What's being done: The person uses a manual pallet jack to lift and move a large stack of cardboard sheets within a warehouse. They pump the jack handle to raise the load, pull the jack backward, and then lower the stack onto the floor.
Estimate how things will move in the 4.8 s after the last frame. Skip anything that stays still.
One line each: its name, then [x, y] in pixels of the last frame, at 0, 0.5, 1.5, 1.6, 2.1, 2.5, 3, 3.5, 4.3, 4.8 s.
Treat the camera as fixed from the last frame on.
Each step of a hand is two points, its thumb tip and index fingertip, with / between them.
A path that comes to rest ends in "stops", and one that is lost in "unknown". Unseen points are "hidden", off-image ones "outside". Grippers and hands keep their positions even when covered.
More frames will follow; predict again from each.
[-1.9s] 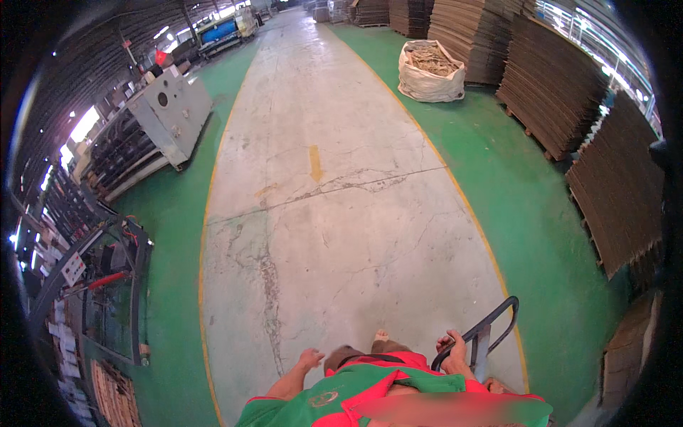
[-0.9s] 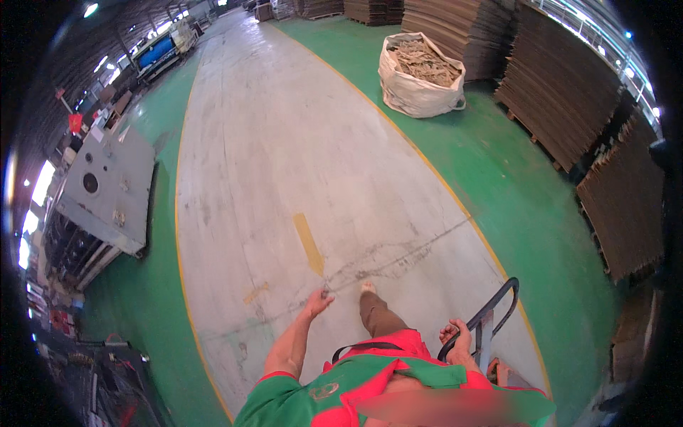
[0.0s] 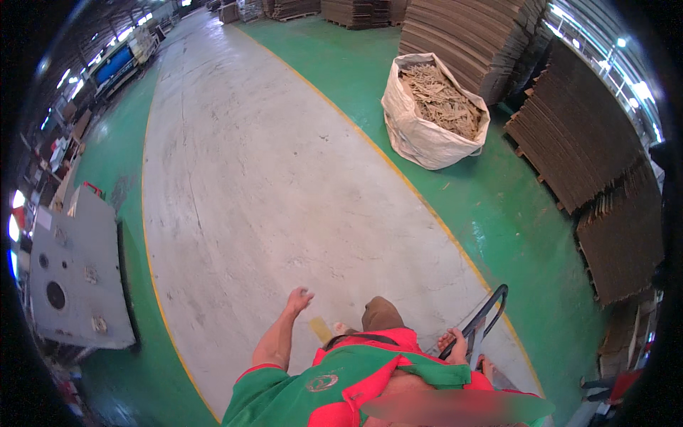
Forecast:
orange manual pallet jack: [476, 347] [431, 257] [333, 119] [330, 107] [306, 70] [288, 50] [286, 36] [279, 26] [285, 21] [282, 18]
left hand: [313, 296]/[308, 292] [280, 238]/[277, 238] [261, 109]/[261, 111] [255, 114]/[255, 115] [236, 104]/[235, 108] [249, 65]/[250, 67] [237, 69]/[236, 72] [243, 52]/[243, 55] [246, 45]/[246, 46] [257, 34]/[258, 36]
right hand: [455, 328]/[449, 331] [408, 244]/[401, 248] [326, 116]/[326, 119] [322, 107]/[322, 110] [307, 72]/[307, 74] [296, 50]/[297, 52] [295, 35]/[297, 37] [289, 25]/[291, 26] [297, 15]/[299, 17] [292, 11]/[296, 13]

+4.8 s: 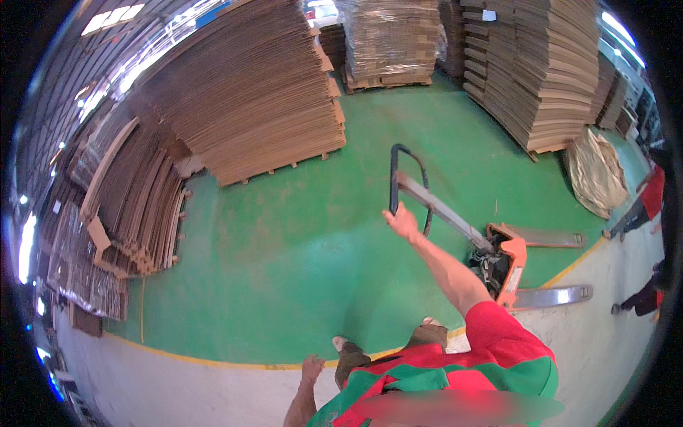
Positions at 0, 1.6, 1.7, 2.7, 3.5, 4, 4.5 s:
orange manual pallet jack: [504, 262] [215, 412] [213, 413] [167, 412] [160, 397] [167, 388] [196, 386]
left hand: [324, 360]/[318, 356] [189, 369]/[181, 361] [188, 368]/[180, 361] [152, 372]/[146, 370] [160, 373]/[153, 372] [192, 382]/[188, 382] [219, 394]/[217, 391]
right hand: [382, 211]/[395, 208] outside outside outside outside outside outside

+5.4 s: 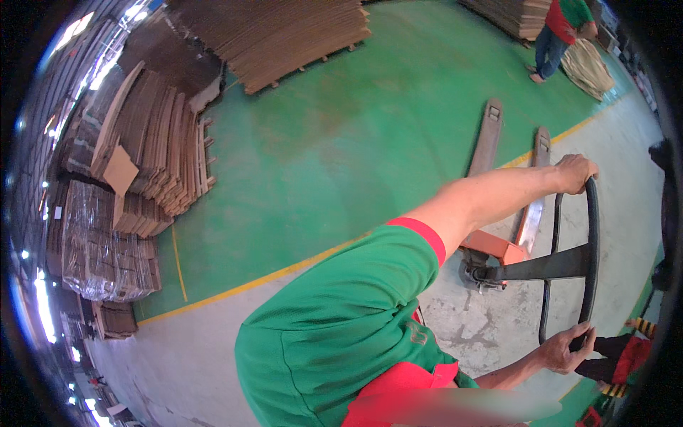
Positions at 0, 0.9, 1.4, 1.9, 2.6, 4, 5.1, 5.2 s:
orange manual pallet jack: [494, 250] [614, 266] [645, 262] [646, 212] [641, 245] [659, 243] [611, 122] [609, 118]
left hand: [582, 189]/[592, 177] [652, 245]/[659, 242] [659, 238]/[662, 235] unknown

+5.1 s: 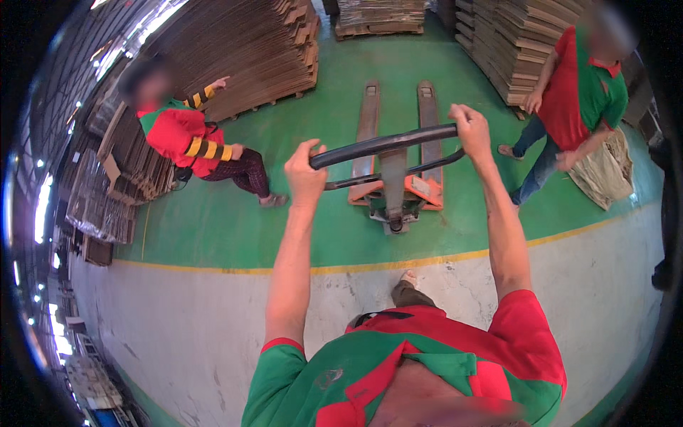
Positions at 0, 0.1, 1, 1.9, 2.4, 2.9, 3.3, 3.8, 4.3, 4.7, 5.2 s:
orange manual pallet jack: [395, 192] [395, 182] [371, 79] [415, 28] [406, 12] [389, 0] outside outside outside outside outside
left hand: [324, 149]/[318, 143] [320, 142]/[314, 136] [330, 49]/[327, 44] [408, 28]/[406, 19] [399, 12]/[398, 3] outside outside outside outside outside outside
right hand: [456, 108]/[454, 115] [449, 101]/[450, 112] [411, 64]/[415, 66] [484, 19]/[478, 25] outside/[453, 4] outside outside outside outside outside outside

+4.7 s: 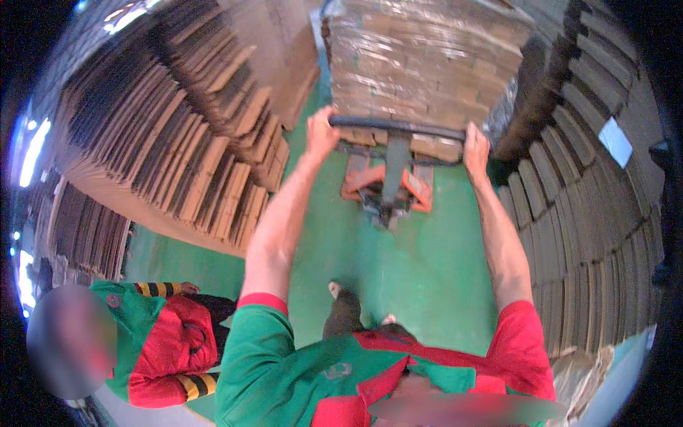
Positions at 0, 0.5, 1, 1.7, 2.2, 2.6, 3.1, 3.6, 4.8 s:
orange manual pallet jack: [388, 184] [355, 167] [362, 150] [394, 124] [383, 138] [381, 152] [391, 154] [391, 152] [376, 153]
left hand: [334, 124]/[336, 111] [348, 100]/[351, 88] [355, 70]/[358, 64] [366, 62]/[368, 52] [334, 210]/[334, 208] [332, 248]/[334, 240] [329, 290]/[331, 283] [339, 223]/[340, 211] [340, 276]/[342, 269]
right hand: [469, 123]/[466, 130] [461, 104]/[465, 103] [452, 74]/[461, 73] [452, 57]/[457, 60] [431, 222]/[437, 218] [410, 245]/[423, 242] [384, 300]/[397, 294] [409, 226]/[424, 224] [394, 280]/[409, 277]

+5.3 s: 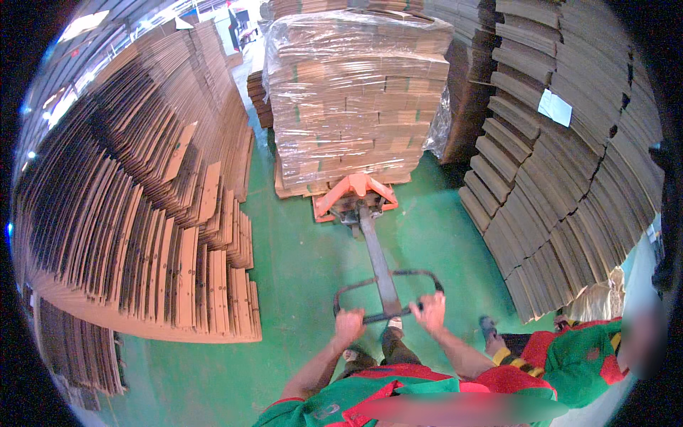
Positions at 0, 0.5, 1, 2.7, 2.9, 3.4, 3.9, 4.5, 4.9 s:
orange manual pallet jack: [357, 196] [348, 200] [355, 197] [391, 191] [393, 191] [386, 192] [375, 196] stops
left hand: [361, 324]/[360, 315] [356, 255]/[351, 246] [363, 326]/[361, 319] [357, 275]/[352, 267] [349, 268]/[347, 256] [360, 299]/[355, 290] [364, 343]/[361, 338] [361, 323]/[362, 319] [361, 285]/[358, 276]
right hand: [410, 306]/[421, 300] [405, 235]/[418, 230] [403, 314]/[411, 303] [412, 247]/[421, 236] [405, 242]/[418, 237] [410, 275]/[416, 264] [400, 328]/[409, 322] [409, 301]/[418, 297] [408, 261]/[416, 253]

